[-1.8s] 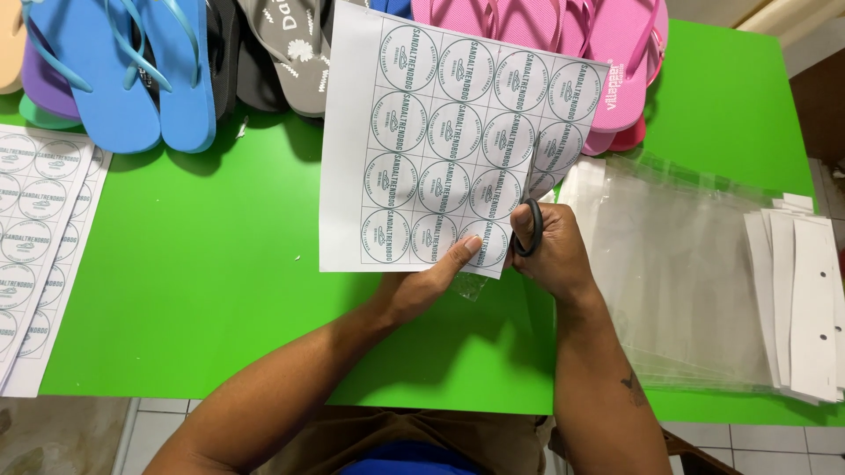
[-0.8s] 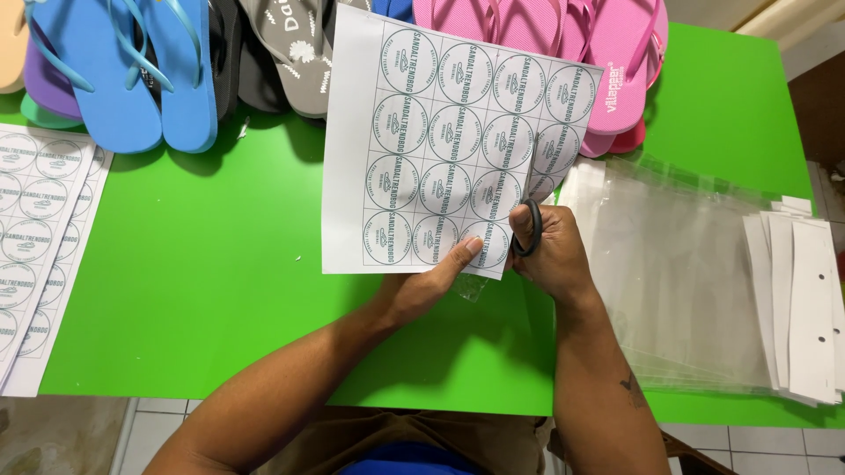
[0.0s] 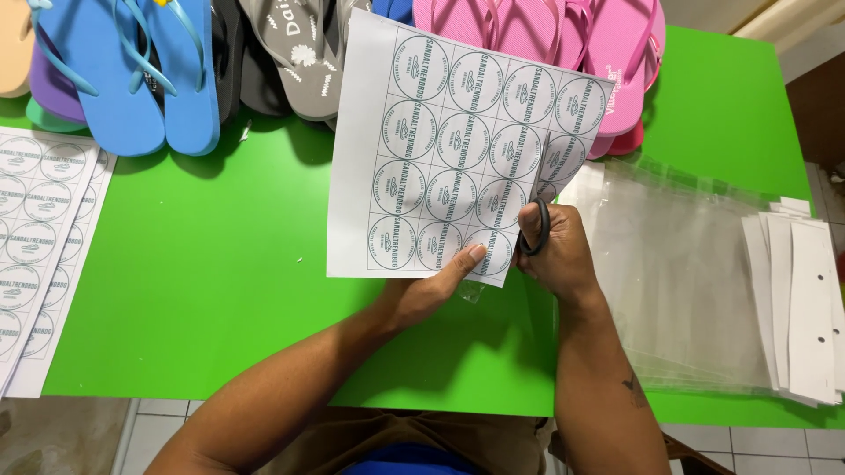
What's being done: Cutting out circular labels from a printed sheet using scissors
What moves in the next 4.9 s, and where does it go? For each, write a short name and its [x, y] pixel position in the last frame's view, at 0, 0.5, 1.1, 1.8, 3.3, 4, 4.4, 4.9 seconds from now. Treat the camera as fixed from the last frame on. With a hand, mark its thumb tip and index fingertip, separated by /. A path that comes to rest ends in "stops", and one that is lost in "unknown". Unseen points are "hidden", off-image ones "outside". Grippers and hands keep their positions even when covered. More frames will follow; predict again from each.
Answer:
printed sheet of circular labels: [458, 156] [453, 150] [453, 149] [467, 153] [473, 175] stops
black-handled scissors: [536, 202] [535, 192] [535, 191] [550, 188] [551, 212] stops
left hand: [503, 239]/[479, 204] [503, 231]/[479, 199] [498, 231]/[482, 201] [505, 239]/[484, 213] [508, 261]/[488, 233] [506, 262]/[485, 233] [507, 265]/[491, 239] [509, 265]/[492, 238]
right hand: [523, 201]/[521, 250] [519, 192]/[520, 243] [518, 193]/[517, 242] [536, 188]/[536, 241] [538, 207]/[528, 260] stops

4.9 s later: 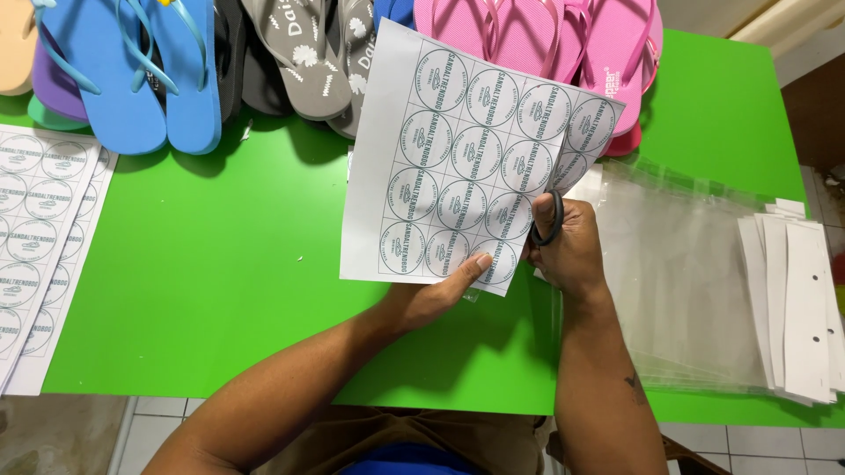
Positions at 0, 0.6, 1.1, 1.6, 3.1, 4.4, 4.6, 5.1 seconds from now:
printed sheet of circular labels: [470, 165] [474, 166] [489, 160] [465, 175] [463, 181] stops
left hand: [504, 251]/[487, 225] [508, 255]/[492, 225] [417, 225]/[420, 180] [266, 106]/[394, 111] [419, 165]/[405, 180] stops
right hand: [538, 191]/[526, 241] [545, 190]/[534, 239] [543, 188]/[535, 239] [518, 204]/[537, 248] [521, 195]/[521, 243] stops

